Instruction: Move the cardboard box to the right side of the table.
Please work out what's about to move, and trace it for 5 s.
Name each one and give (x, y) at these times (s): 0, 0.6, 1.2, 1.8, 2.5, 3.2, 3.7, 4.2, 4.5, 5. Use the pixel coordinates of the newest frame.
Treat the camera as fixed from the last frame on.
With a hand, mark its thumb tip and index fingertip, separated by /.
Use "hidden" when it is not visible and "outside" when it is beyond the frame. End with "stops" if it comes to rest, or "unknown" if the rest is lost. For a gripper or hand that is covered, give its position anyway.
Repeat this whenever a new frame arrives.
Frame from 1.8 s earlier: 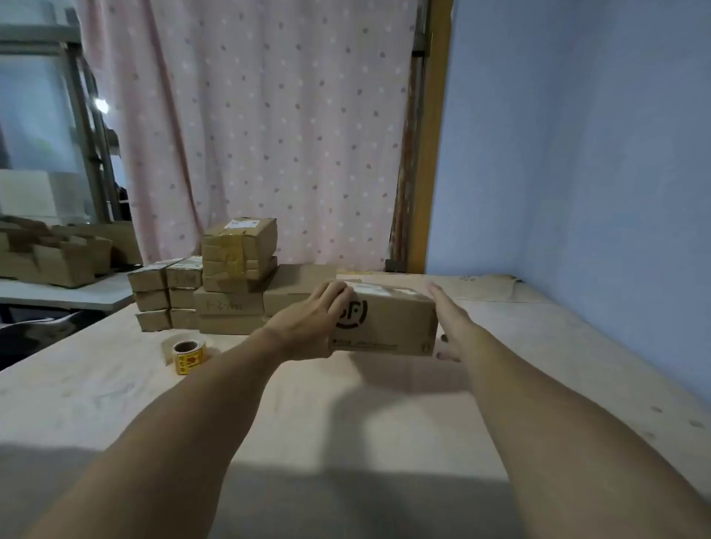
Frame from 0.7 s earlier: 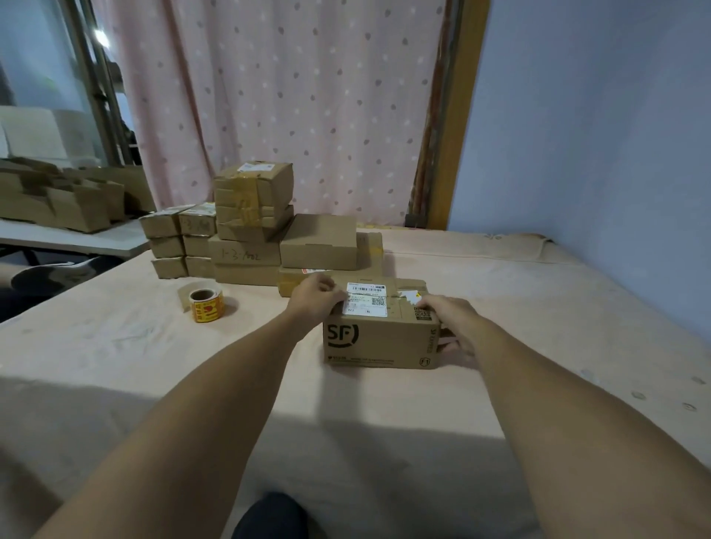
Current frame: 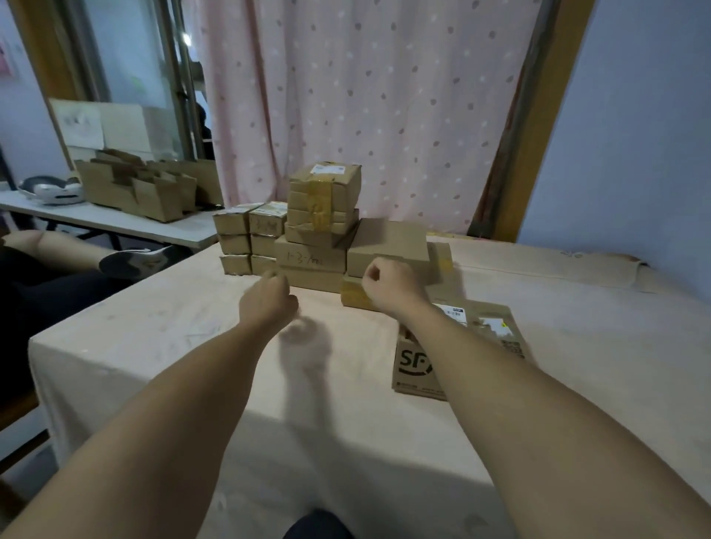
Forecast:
roll of yellow stickers: (271, 311) (266, 307) (297, 265) (389, 267) (444, 290) (442, 284) (479, 298) (480, 280) (487, 306) (452, 306)
left hand: (282, 300)/(282, 299) (260, 309)/(268, 307) (291, 264)/(294, 263) (394, 263)/(383, 256) (436, 253)/(430, 271) (432, 252)/(447, 266) (460, 289)/(461, 269) (464, 270)/(464, 265) (468, 295)/(461, 300) (446, 297)/(452, 271)
right hand: (367, 277)/(366, 282) (279, 303)/(265, 297) (298, 284)/(299, 255) (417, 225)/(412, 236) (500, 281)/(491, 274) (443, 269)/(434, 271) (456, 265)/(455, 273) (471, 260)/(458, 250) (460, 283)/(454, 268) (467, 273)/(464, 258)

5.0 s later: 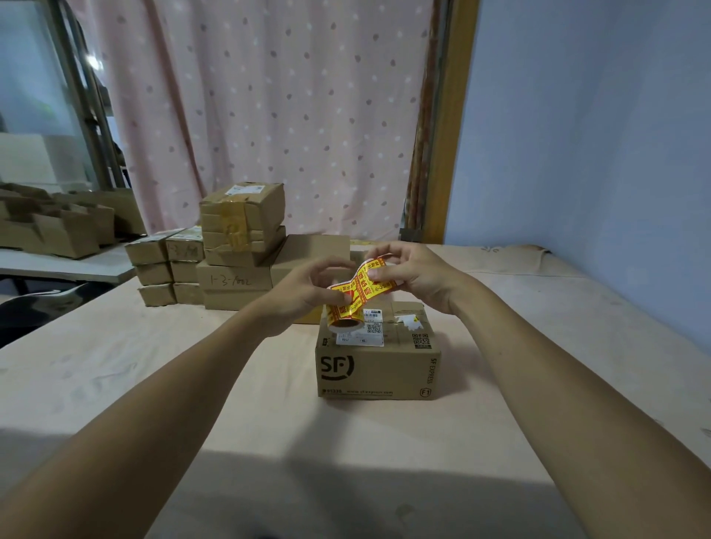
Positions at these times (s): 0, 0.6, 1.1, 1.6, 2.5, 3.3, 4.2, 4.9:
roll of yellow stickers: (345, 307) (344, 292) (344, 290) (336, 289) (277, 345) (272, 342) stops
yellow fragile sticker: hidden hidden (348, 264) (356, 264) (377, 306) (405, 332) hidden (407, 337)
left hand: (351, 300)/(356, 275) (343, 286)/(347, 269) (344, 282)/(351, 264) (334, 282)/(338, 261) (289, 329)/(286, 327) (372, 303)/(377, 303) (402, 324)/(397, 316) (397, 330)/(394, 319)
right hand: (367, 275)/(364, 262) (371, 252)/(378, 247) (350, 256)/(354, 259) (367, 250)/(366, 251) (386, 303)/(385, 293) (404, 319)/(404, 318) (401, 313)/(415, 304) (414, 323)/(421, 317)

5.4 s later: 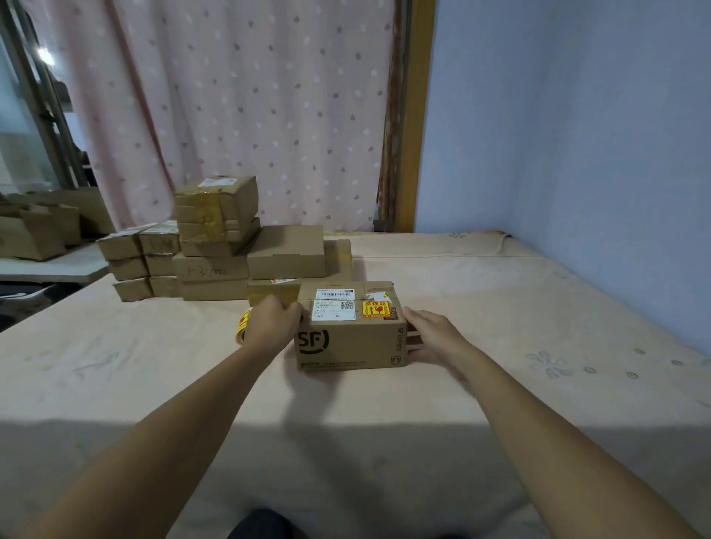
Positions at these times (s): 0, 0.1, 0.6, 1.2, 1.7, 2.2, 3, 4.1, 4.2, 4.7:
SF logo cardboard box: (351, 327) (350, 327) (412, 307) (533, 302) (559, 283) (565, 275) (585, 278) stops
yellow fragile sticker: (377, 309) (375, 309) (441, 294) (554, 299) (565, 274) (567, 261) (590, 264) stops
left hand: (296, 306)/(291, 318) (300, 309)/(299, 327) (360, 289)/(361, 297) (480, 269)/(467, 277) (578, 287)/(551, 284) (574, 268)/(542, 265) (590, 274)/(560, 271) (446, 255)/(431, 247) (411, 248)/(396, 242) (258, 256)/(243, 259)
right hand: (403, 310)/(394, 323) (398, 311)/(393, 323) (463, 294)/(460, 307) (573, 302)/(572, 313) (576, 274)/(581, 293) (576, 265)/(601, 290) (605, 265)/(599, 288) (468, 247)/(488, 242) (437, 240)/(457, 234) (309, 253)/(329, 246)

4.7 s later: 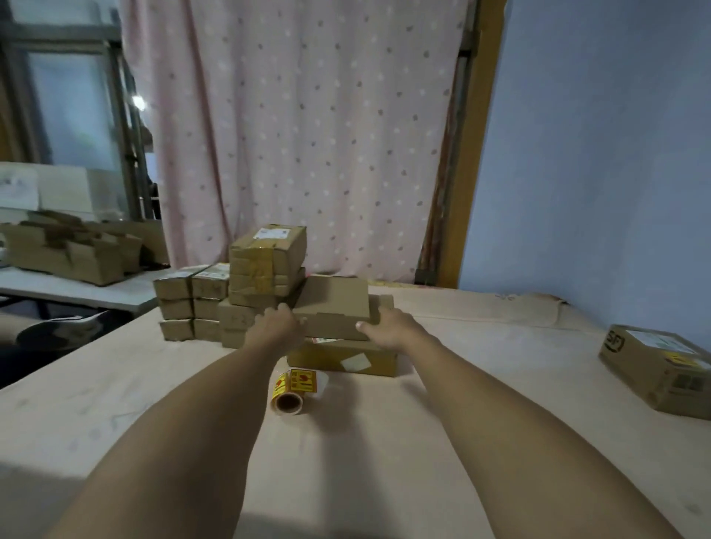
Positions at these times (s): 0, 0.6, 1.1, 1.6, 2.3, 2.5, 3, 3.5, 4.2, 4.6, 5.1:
roll of yellow stickers: (291, 393) (291, 393) (291, 393) (291, 393) (291, 393) (291, 393) (291, 393) (291, 393) (296, 395) (313, 375) (346, 372)
plain flat cardboard box: (331, 306) (335, 307) (343, 307) (381, 292) (443, 385) (435, 415) (432, 425) stops
left hand: (303, 317)/(288, 317) (311, 313)/(287, 314) (325, 305)/(304, 308) (365, 293)/(345, 281) (378, 412)/(399, 380) (371, 461)/(388, 413) (375, 426)/(371, 412) (268, 371)/(277, 356) (301, 390)/(286, 390) (322, 381)/(312, 372) (359, 378)/(349, 366)
right hand: (356, 320)/(377, 310) (347, 317)/(371, 310) (364, 323)/(372, 322) (422, 301)/(421, 316) (502, 379)/(491, 389) (496, 410)/(489, 416) (491, 417)/(489, 426) (434, 376)/(439, 385) (357, 374)/(361, 377) (325, 363)/(331, 359) (368, 353)/(367, 343)

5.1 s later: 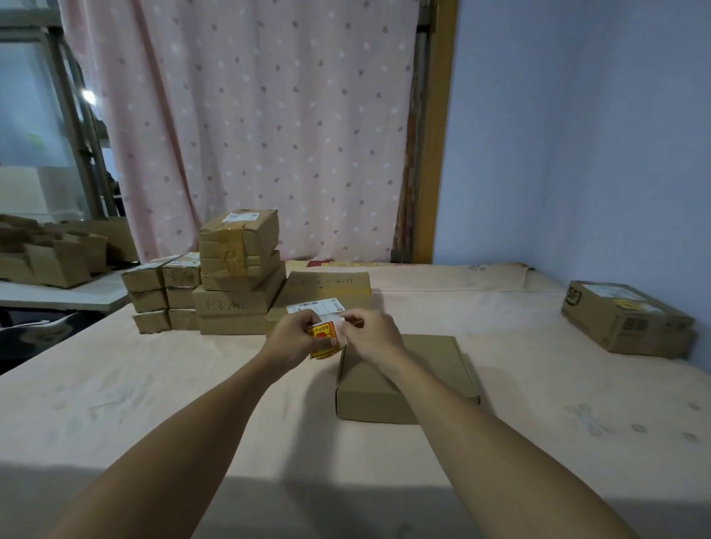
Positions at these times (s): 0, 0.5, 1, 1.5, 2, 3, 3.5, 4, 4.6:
roll of yellow stickers: (322, 340) (308, 345) (282, 371) (278, 398) (275, 385) stops
plain flat cardboard box: (409, 377) (409, 377) (409, 377) (409, 377) (409, 377) (409, 377) (409, 377) (410, 383) (437, 365)
yellow fragile sticker: (339, 327) (362, 327) (382, 340) (414, 358) (439, 369) (430, 368) (442, 371) (443, 372) (472, 360)
left hand: (335, 344)/(325, 334) (318, 350)/(312, 336) (293, 369)/(282, 362) (309, 374)/(284, 368) (385, 357)/(377, 354) (427, 363)/(428, 354) (429, 364)/(428, 356) (390, 360)/(385, 350) (374, 343)/(370, 349)
right hand: (342, 320)/(341, 312) (371, 321)/(365, 323) (390, 334)/(393, 328) (415, 345)/(409, 342) (439, 361)/(440, 354) (432, 347)/(448, 335) (454, 358)/(460, 361) (455, 362)/(455, 370) (487, 361)/(488, 368)

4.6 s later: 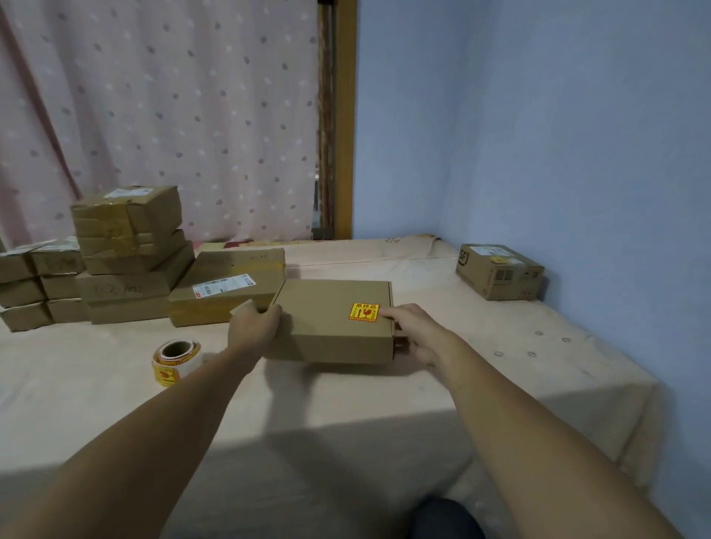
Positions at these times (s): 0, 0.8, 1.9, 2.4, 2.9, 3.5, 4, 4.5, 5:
plain flat cardboard box: (331, 319) (466, 250) (511, 255) (508, 253) (505, 249) stops
yellow fragile sticker: (363, 312) (489, 250) (522, 244) stops
flat box with yellow tape and label: (230, 284) (230, 284) (230, 284) (230, 284) (230, 284) (230, 284) (230, 284) (245, 292) (253, 294)
left hand: (277, 308)/(275, 315) (477, 261)/(456, 265) (511, 249)/(501, 258) (511, 246)/(498, 256) (493, 254)/(485, 260) (353, 255)/(338, 255) (192, 279)/(178, 282) (175, 297)/(170, 305) (194, 293)/(184, 303)
right hand: (378, 313)/(382, 319) (494, 258)/(499, 271) (527, 255)/(534, 268) (523, 260)/(525, 266) (504, 274)/(502, 279) (398, 260)/(408, 256) (269, 283)/(275, 268) (253, 298)/(268, 285) (271, 291)/(273, 286)

